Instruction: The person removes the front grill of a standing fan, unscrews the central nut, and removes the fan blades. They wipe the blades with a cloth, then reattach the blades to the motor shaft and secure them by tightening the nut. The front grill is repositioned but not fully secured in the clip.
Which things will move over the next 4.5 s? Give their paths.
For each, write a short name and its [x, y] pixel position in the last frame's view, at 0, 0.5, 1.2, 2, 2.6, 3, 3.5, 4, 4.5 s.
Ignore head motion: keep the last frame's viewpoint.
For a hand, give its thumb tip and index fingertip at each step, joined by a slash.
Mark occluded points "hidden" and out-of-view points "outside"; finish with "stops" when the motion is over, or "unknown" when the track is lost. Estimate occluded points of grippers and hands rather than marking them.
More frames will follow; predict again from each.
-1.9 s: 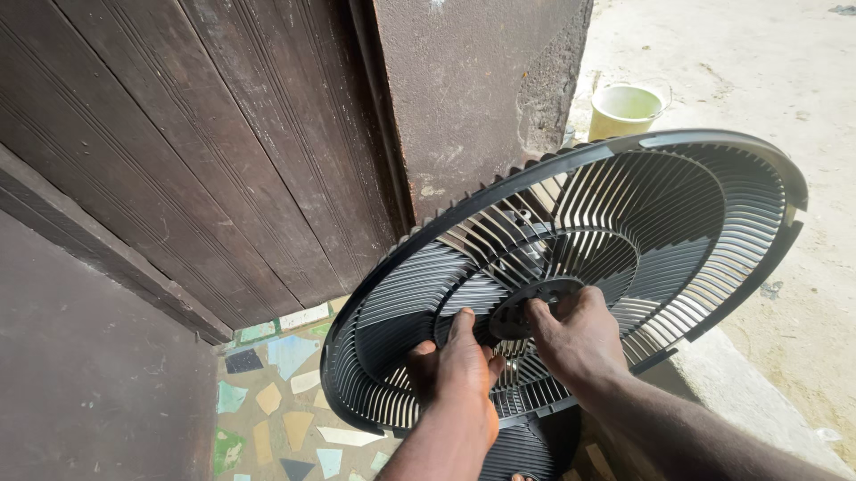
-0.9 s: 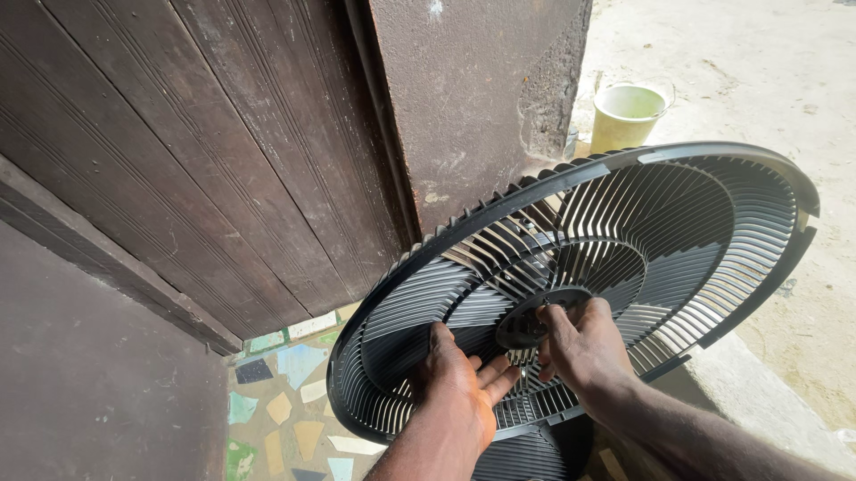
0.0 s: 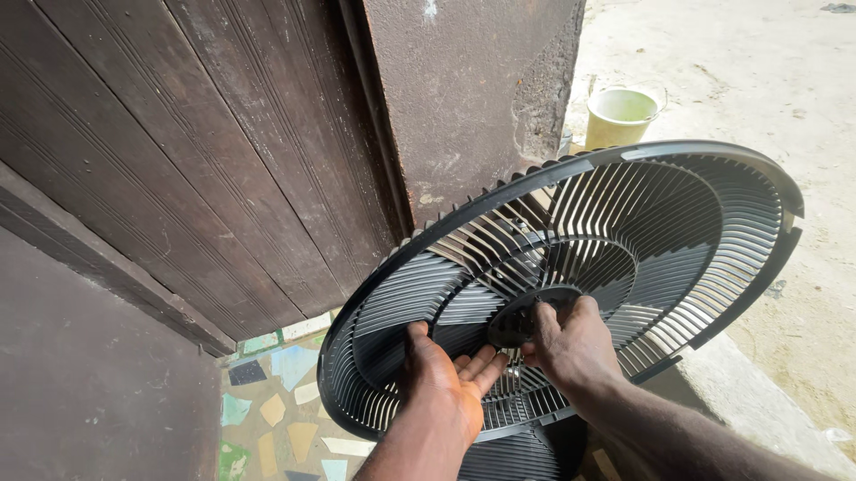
left hand: [413, 326]/[437, 363] [408, 335]/[424, 350] [411, 329]/[424, 359] [418, 330]/[422, 352] [412, 325]/[426, 371] [411, 330]/[422, 377] [437, 320]/[443, 327] [572, 409]/[583, 400] outside
right hand: [542, 305]/[558, 321] [548, 303]/[557, 322] [536, 306]/[535, 327] [542, 306]/[530, 332] [542, 303]/[531, 332] [542, 306]/[534, 327] [567, 338]/[580, 343] [671, 478]/outside outside

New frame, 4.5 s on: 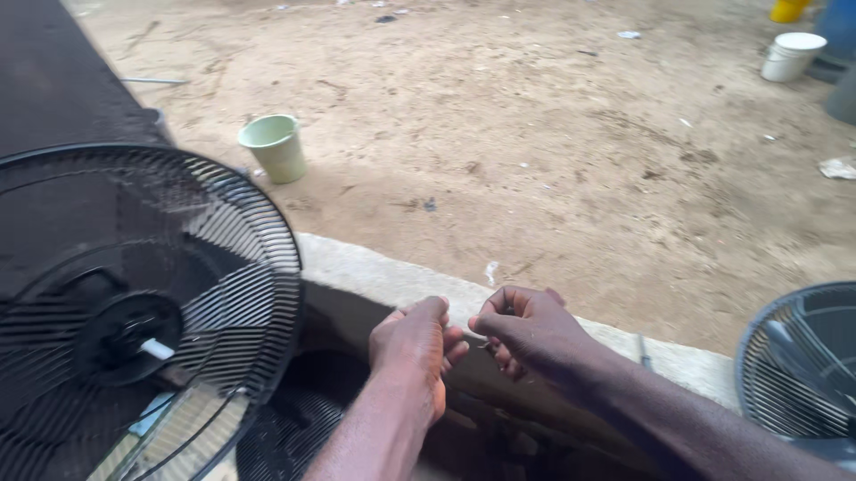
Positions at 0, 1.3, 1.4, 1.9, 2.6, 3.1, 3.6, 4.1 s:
black five-blade fan propeller: [819, 367] [819, 367] [819, 367] outside outside outside [798, 353] [557, 421]
round black blade nut: hidden outside outside outside outside outside [777, 366] [595, 454]
left hand: [443, 302]/[440, 307] [825, 395]/[801, 407] [830, 411]/[810, 422] [834, 472]/[785, 449] outside/[795, 463] outside/[801, 424] [730, 390]/[633, 382] [541, 406]/[541, 446]
right hand: [473, 320]/[486, 328] outside outside outside outside outside [751, 335]/[746, 382] [562, 446]/[577, 434]

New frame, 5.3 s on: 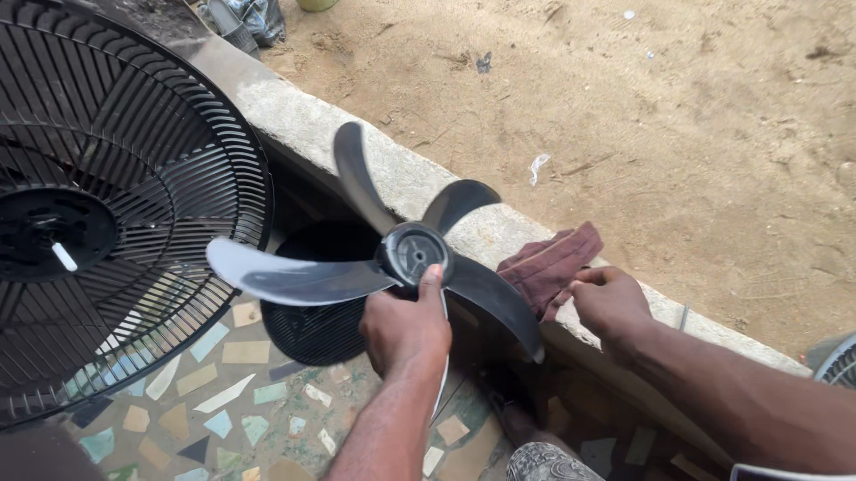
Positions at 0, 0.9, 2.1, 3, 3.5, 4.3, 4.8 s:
black five-blade fan propeller: [416, 257] [393, 229] [258, 442] outside outside outside outside
maroon cloth: [550, 269] [572, 274] [441, 322] [283, 373] [321, 364] [174, 201] outside
left hand: [438, 265]/[399, 300] [420, 248]/[392, 270] [328, 416]/[266, 406] outside/[3, 447] outside/[6, 462] [53, 468]/[50, 451] [81, 429]/[34, 410]
right hand: [573, 283]/[576, 277] [597, 285]/[606, 286] [404, 289]/[371, 257] [252, 372]/[240, 302] [297, 335]/[279, 320] [77, 164]/[85, 69] outside

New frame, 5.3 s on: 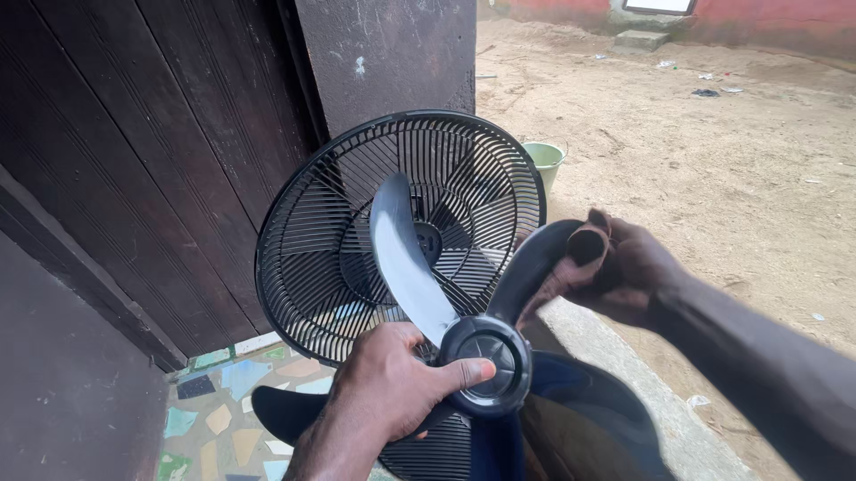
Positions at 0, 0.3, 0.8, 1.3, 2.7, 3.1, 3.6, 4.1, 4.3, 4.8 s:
black five-blade fan propeller: [484, 365] [459, 346] [440, 331] [427, 362] [434, 303] [429, 328] [419, 315] [433, 316] [412, 315] [421, 344]
maroon cloth: [575, 261] [537, 225] [488, 257] [552, 193] [492, 286] [425, 295] [463, 309] [518, 255] [447, 269] [530, 360]
round black blade nut: hidden hidden hidden hidden [401, 402] [392, 393] [381, 381] [389, 380] [369, 377] [353, 345]
left hand: [481, 372]/[448, 377] [459, 343]/[427, 366] [439, 334]/[406, 346] [426, 370]/[396, 375] [407, 322]/[422, 353] [429, 340]/[415, 347] [412, 318]/[399, 333] [426, 326]/[415, 343] [405, 320]/[390, 336] [413, 341]/[391, 353]
right hand: [593, 207]/[543, 228] [533, 182]/[492, 212] [471, 241]/[458, 257] [538, 188]/[540, 173] [462, 293]/[451, 281] [427, 305]/[418, 286] [469, 314]/[466, 274] [518, 279]/[514, 258] [444, 297]/[446, 256] [498, 374]/[499, 354]

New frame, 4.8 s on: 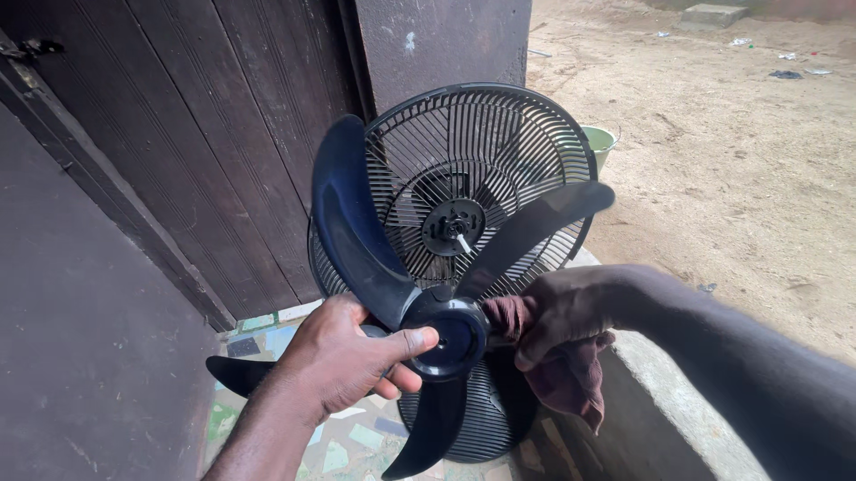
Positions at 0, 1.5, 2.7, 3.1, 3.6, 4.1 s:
black five-blade fan propeller: [444, 335] [426, 304] [432, 325] [439, 333] [421, 322] [416, 303]
maroon cloth: [555, 358] [482, 359] [459, 318] [548, 245] [457, 249] [561, 354]
round black blade nut: [374, 333] [375, 312] hidden hidden hidden hidden
left hand: [436, 332]/[412, 342] [423, 296]/[395, 307] [421, 317]/[409, 327] [427, 321]/[394, 327] [417, 311]/[392, 313] [388, 299]/[397, 287]
right hand: [521, 370]/[521, 349] [486, 300]/[464, 294] [450, 297]/[433, 271] [566, 207]/[559, 181] [483, 271]/[470, 239] [477, 300]/[459, 306]

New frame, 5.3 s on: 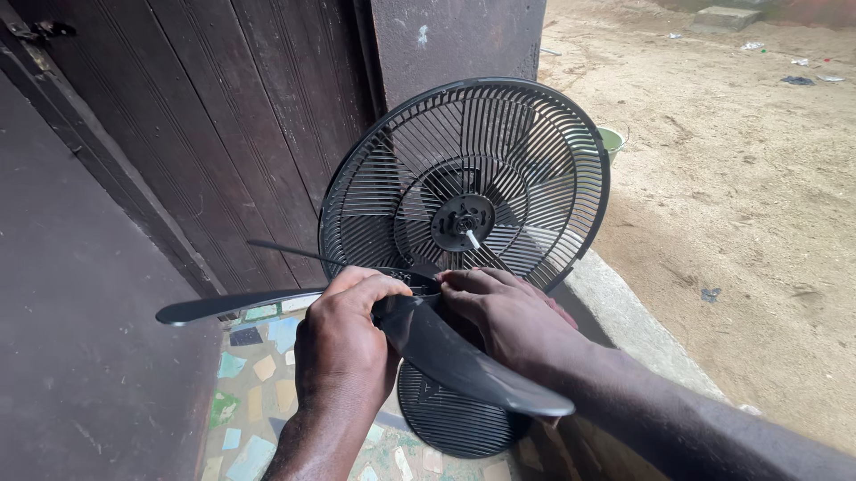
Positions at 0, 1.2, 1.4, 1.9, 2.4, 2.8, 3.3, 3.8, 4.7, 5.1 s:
black five-blade fan propeller: [412, 305] [425, 366] [434, 381] [458, 290] [447, 298] [418, 314] [435, 325] [444, 327] [457, 329] [447, 328]
maroon cloth: [562, 321] [510, 361] [486, 368] [509, 330] [508, 340] [604, 286] [501, 390] [508, 315] [513, 264] [472, 262]
round black blade nut: hidden hidden hidden hidden [394, 368] [359, 376] [378, 366] [389, 368] [407, 371] [402, 369]
left hand: [396, 313]/[404, 289] [401, 352]/[385, 316] [438, 369]/[416, 347] [438, 315]/[402, 351] [435, 300]/[424, 338] [408, 307]/[401, 347] [424, 319]/[376, 341] [437, 321]/[398, 330] [443, 309]/[425, 349] [437, 310]/[421, 346]
right hand: [449, 345]/[428, 286] [425, 357]/[421, 338] [434, 330]/[462, 289] [501, 259]/[483, 270] [495, 251]/[479, 264] [632, 240]/[603, 247] [483, 329]/[478, 304] [485, 273]/[479, 285] [489, 235]/[500, 223] [460, 269]/[469, 259]

